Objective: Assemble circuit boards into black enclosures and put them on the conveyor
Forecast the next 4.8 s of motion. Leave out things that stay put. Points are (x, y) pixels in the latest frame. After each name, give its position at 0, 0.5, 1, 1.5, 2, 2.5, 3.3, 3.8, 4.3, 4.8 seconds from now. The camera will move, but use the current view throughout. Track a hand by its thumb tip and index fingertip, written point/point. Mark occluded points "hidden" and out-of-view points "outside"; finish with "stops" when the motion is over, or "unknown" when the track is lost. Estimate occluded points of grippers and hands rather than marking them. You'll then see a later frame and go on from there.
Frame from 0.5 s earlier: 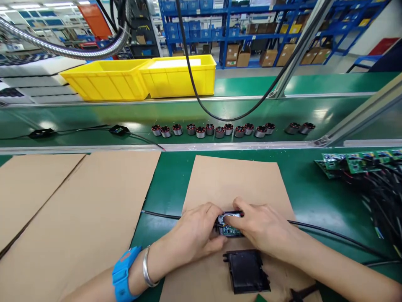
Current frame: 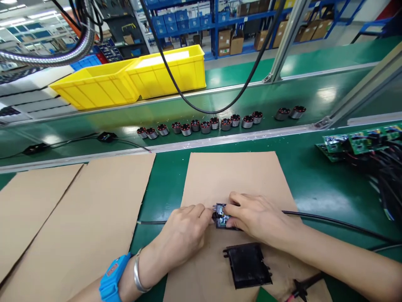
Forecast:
cabled circuit board in black enclosure half: (224, 216) (224, 216) (222, 212) (222, 215) (229, 218) (234, 216) (235, 215) (234, 214) stops
left hand: (206, 218)/(212, 218) (204, 216)/(208, 222) (204, 214)/(211, 221) (208, 218)/(210, 221) (210, 221)/(217, 217) (227, 231)/(230, 231) (224, 231)/(230, 229) (224, 233)/(232, 229) (225, 230)/(238, 224) (228, 231)/(249, 210)
right hand: (230, 219)/(232, 217) (227, 216)/(225, 219) (230, 218)/(228, 224) (222, 222)/(223, 221) (242, 225)/(231, 203) (241, 230)/(231, 210) (256, 215)/(252, 223) (265, 213)/(251, 217) (255, 212)/(247, 213) (257, 207)/(251, 214)

